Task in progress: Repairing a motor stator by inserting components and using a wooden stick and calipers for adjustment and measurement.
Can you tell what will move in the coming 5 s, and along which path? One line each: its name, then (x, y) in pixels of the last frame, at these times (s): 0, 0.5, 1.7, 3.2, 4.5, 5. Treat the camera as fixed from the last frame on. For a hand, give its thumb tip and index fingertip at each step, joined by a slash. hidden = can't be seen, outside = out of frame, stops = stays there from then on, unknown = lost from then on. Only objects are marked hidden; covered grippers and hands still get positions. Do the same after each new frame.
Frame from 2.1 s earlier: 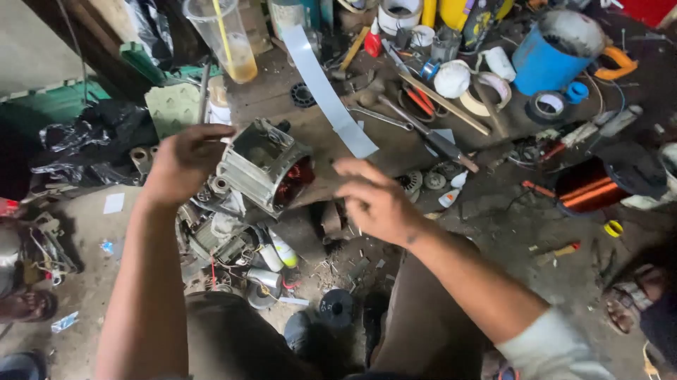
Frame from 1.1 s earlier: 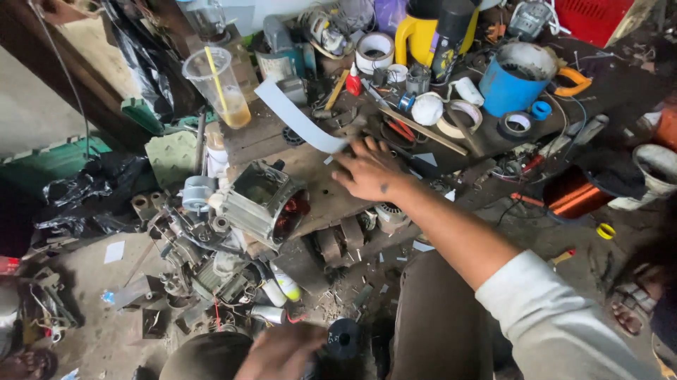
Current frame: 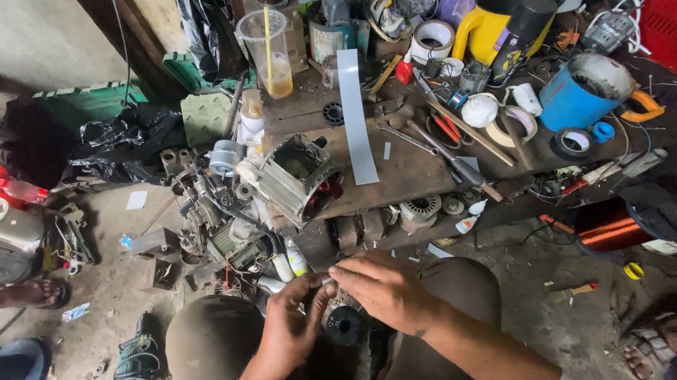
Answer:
left hand: (334, 288)/(337, 275) (324, 278)/(327, 277) (277, 167)/(283, 151) (289, 180)/(294, 164) (287, 175)/(285, 161) (265, 193)/(233, 152)
right hand: (339, 286)/(331, 269) (336, 281)/(332, 274) (321, 195)/(323, 203) (334, 197)/(337, 197) (343, 200)/(337, 197) (378, 188)/(363, 172)

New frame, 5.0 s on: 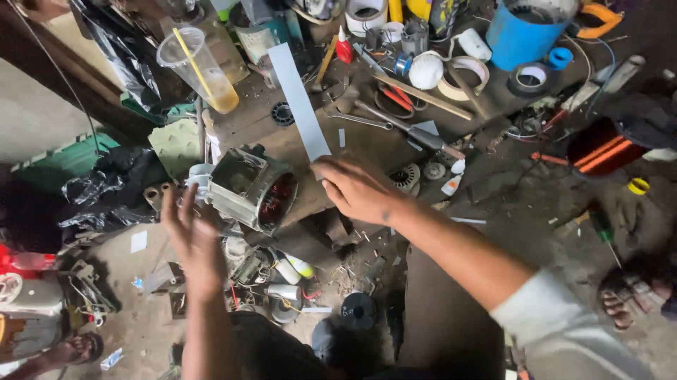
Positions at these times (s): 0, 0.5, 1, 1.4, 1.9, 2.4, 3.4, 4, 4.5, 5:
grey finned motor stator with copper windings: (252, 190) (249, 191) (262, 194) (257, 194) (253, 192) (251, 194) (251, 192) (251, 191) (249, 207) (249, 204)
left hand: (209, 218)/(170, 185) (264, 209)/(205, 155) (221, 153)/(204, 142) (215, 154)/(237, 176) (225, 197)/(237, 191) (242, 193)/(251, 183) (256, 201)/(255, 179) (251, 187)/(248, 174) (236, 197)/(238, 186) (249, 193)/(250, 183)
right hand: (328, 180)/(310, 167) (319, 211)/(308, 205) (298, 213)/(296, 193) (291, 204)/(292, 190) (281, 192)/(284, 181) (278, 194)/(283, 189) (283, 195)/(280, 198) (287, 198)/(283, 197) (299, 197)/(295, 196) (296, 195)/(245, 164)

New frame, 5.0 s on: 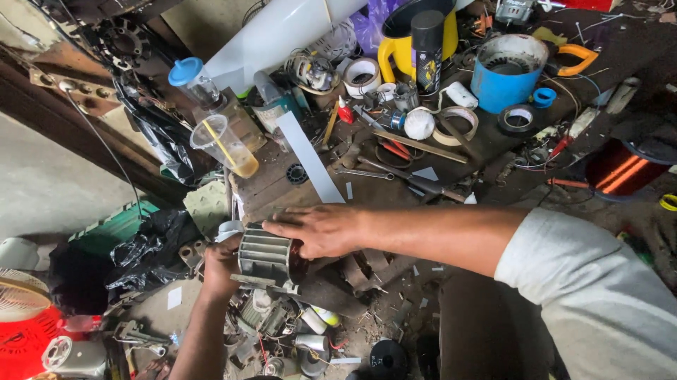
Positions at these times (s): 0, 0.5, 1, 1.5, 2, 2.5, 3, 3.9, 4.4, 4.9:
grey finned motor stator with copper windings: (268, 258) (270, 264) (271, 249) (255, 239) (261, 233) (261, 241) (262, 238) (262, 242) stops
wooden stick: (420, 146) (420, 146) (401, 135) (413, 143) (382, 210) (330, 301) (323, 297) (334, 262) (326, 263) (320, 264)
left hand: (267, 248)/(268, 239) (259, 263)/(256, 261) (215, 274)/(209, 267) (256, 269)/(200, 216) (264, 250)/(260, 197) (243, 232)/(256, 214) (255, 235)/(265, 221) (248, 241)/(257, 228) stops
right hand: (306, 248)/(262, 225) (309, 256)/(272, 236) (396, 172)/(387, 165) (413, 148)/(411, 142) (363, 192)/(358, 195) (302, 265)/(286, 255) (292, 263)/(296, 270) (322, 258)/(311, 248) (313, 260)/(303, 257) (306, 254)/(295, 251)

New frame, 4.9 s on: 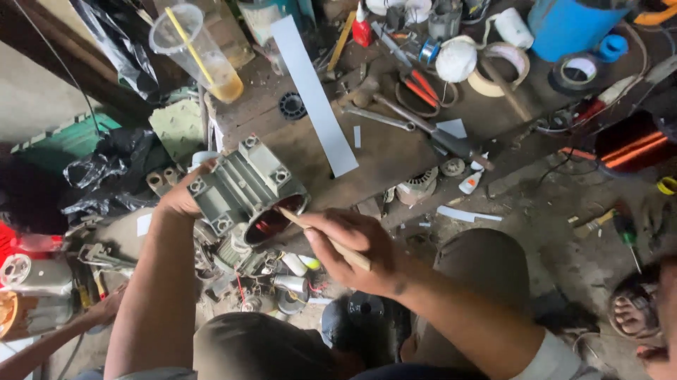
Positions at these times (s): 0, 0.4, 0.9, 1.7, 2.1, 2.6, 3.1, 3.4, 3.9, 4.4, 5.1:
wooden stick: (324, 237) (321, 248) (330, 243) (319, 241) (319, 242) (330, 255) (344, 262) (345, 256) (331, 239) (323, 256) (315, 250)
left hand: (230, 191)/(242, 175) (230, 188)/(243, 171) (234, 188)/(246, 171) (233, 192)/(247, 174) (231, 188)/(245, 171) (234, 189)/(247, 172) (243, 193)/(255, 173) (236, 191)/(251, 172) (236, 189)/(248, 170) (232, 187)/(246, 170) (230, 189)/(244, 170)
right hand: (312, 233)/(297, 226) (315, 251)/(305, 237) (321, 240)/(303, 230) (308, 241)/(292, 235) (303, 237)/(287, 230) (320, 255)/(310, 243) (341, 266)/(329, 250) (341, 260)/(330, 243) (321, 234)/(303, 223) (315, 259)/(310, 243) (307, 246)/(291, 241)

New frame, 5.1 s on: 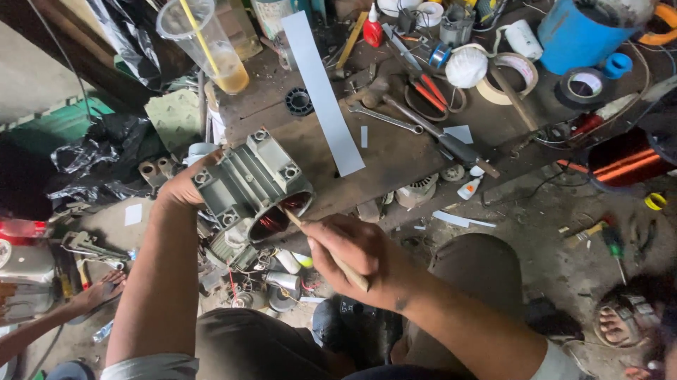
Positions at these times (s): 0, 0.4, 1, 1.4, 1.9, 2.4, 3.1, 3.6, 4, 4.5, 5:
wooden stick: (327, 249) (341, 245) (345, 242) (338, 258) (319, 258) (326, 258) (314, 266) (326, 255) (327, 275) (309, 239) (325, 235)
right hand: (319, 245)/(302, 239) (329, 236)/(311, 225) (335, 239)/(317, 227) (331, 262)/(325, 257) (310, 253)/(298, 238) (317, 252)/(301, 238) (305, 260)/(294, 256) (316, 250)/(304, 235) (326, 274)/(313, 268) (298, 240)/(286, 232) (291, 243)/(286, 227)

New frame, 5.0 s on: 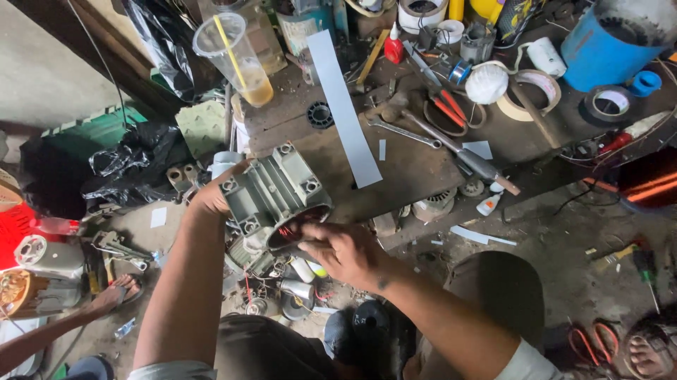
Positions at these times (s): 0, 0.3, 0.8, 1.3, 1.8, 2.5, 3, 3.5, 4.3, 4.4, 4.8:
wooden stick: (344, 243) (351, 250) (346, 251) (458, 94) (448, 79) stops
long white insulation paper strip: (342, 110) (342, 110) (342, 110) (342, 110) (346, 168) (370, 274) (358, 264) (352, 271) (355, 262) stops
large metal scissors: (439, 97) (439, 97) (439, 97) (439, 97) (439, 97) (440, 111) (439, 240) (439, 247) (442, 229) stops
left hand: (263, 192)/(277, 173) (261, 190)/(276, 172) (261, 191)/(276, 174) (246, 189)/(260, 162) (368, 297)/(364, 257) (374, 266)/(382, 271) (374, 219)/(388, 240) (373, 220)/(385, 233) (381, 206)/(386, 206) (384, 206)/(390, 207) (386, 207)/(393, 215)
right hand: (309, 250)/(305, 234) (311, 255)/(303, 241) (315, 257)/(324, 245) (387, 155)/(367, 117) (386, 248)/(394, 254) (463, 138)/(457, 111) (449, 259)/(441, 245) (439, 266)/(433, 261) (441, 246)/(433, 235) (437, 251)/(427, 239) (433, 245)/(435, 248)

